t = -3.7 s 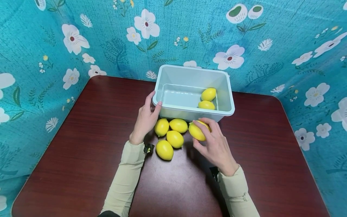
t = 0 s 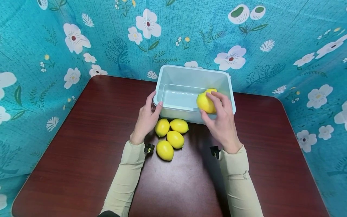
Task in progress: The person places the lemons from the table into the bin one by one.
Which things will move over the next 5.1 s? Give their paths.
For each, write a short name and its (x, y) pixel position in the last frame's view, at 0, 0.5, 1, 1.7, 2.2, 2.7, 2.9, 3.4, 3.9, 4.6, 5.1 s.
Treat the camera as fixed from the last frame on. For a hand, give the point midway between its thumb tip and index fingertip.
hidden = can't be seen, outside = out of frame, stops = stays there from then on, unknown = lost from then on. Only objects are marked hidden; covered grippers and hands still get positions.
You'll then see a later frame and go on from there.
yellow lemon: (208, 102) (207, 100) (206, 99) (203, 99) (200, 98) (189, 100) stops
right hand: (207, 103) (207, 100) (206, 99) (202, 100) (201, 100) (202, 99) (203, 101) (202, 104) (200, 107) (203, 114) (235, 103)

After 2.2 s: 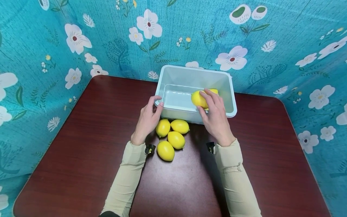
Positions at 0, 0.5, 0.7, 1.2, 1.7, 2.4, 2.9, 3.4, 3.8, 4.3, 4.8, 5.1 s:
yellow lemon: (201, 99) (190, 101) stops
left hand: (165, 101) (165, 101) (165, 101) (165, 100) (165, 100) (165, 100) (165, 100) (165, 100) (162, 97) (164, 115) (171, 148) (171, 154)
right hand: (202, 100) (203, 100) (204, 101) (203, 105) (201, 108) (203, 114) (237, 104) (236, 101) stops

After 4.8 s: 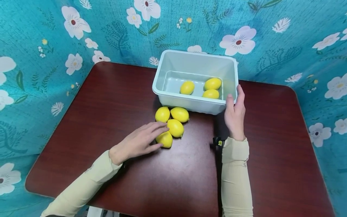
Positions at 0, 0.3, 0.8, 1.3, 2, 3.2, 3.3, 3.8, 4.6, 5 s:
yellow lemon: (164, 139) (164, 139) (164, 139) (163, 139) (157, 142) (157, 143) (156, 142) (153, 140) (152, 135) (152, 133)
left hand: (168, 138) (169, 143) (169, 146) (168, 146) (163, 146) (163, 147) (163, 147) (161, 146) (159, 140) (159, 138)

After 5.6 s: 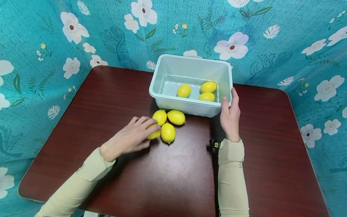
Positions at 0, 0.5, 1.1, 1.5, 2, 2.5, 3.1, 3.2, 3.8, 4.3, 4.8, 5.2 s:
yellow lemon: (151, 130) (153, 126) (154, 122) (155, 120) (156, 118) (159, 115) (160, 110) (160, 108) (162, 100) (164, 94) (167, 90) (169, 87)
left hand: (157, 136) (158, 131) (160, 128) (160, 125) (162, 123) (165, 121) (166, 115) (166, 113) (166, 105) (170, 98) (172, 93) (173, 90)

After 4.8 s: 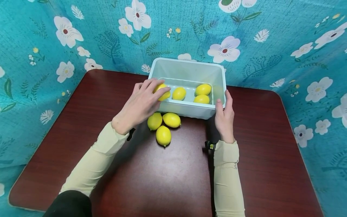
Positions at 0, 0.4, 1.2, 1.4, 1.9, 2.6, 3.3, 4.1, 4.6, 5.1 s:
yellow lemon: (161, 92) (162, 89) (164, 89) stops
left hand: (166, 96) (167, 93) (170, 91) (170, 91) (169, 92) (164, 96) (162, 101) (164, 118) (167, 133) (169, 138)

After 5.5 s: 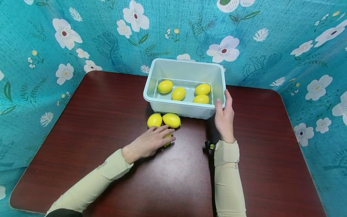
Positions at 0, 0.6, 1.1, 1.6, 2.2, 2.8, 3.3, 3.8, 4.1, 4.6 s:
yellow lemon: (164, 137) (165, 138) (171, 145) (172, 149) stops
left hand: (170, 141) (172, 144) (180, 151) (179, 154) stops

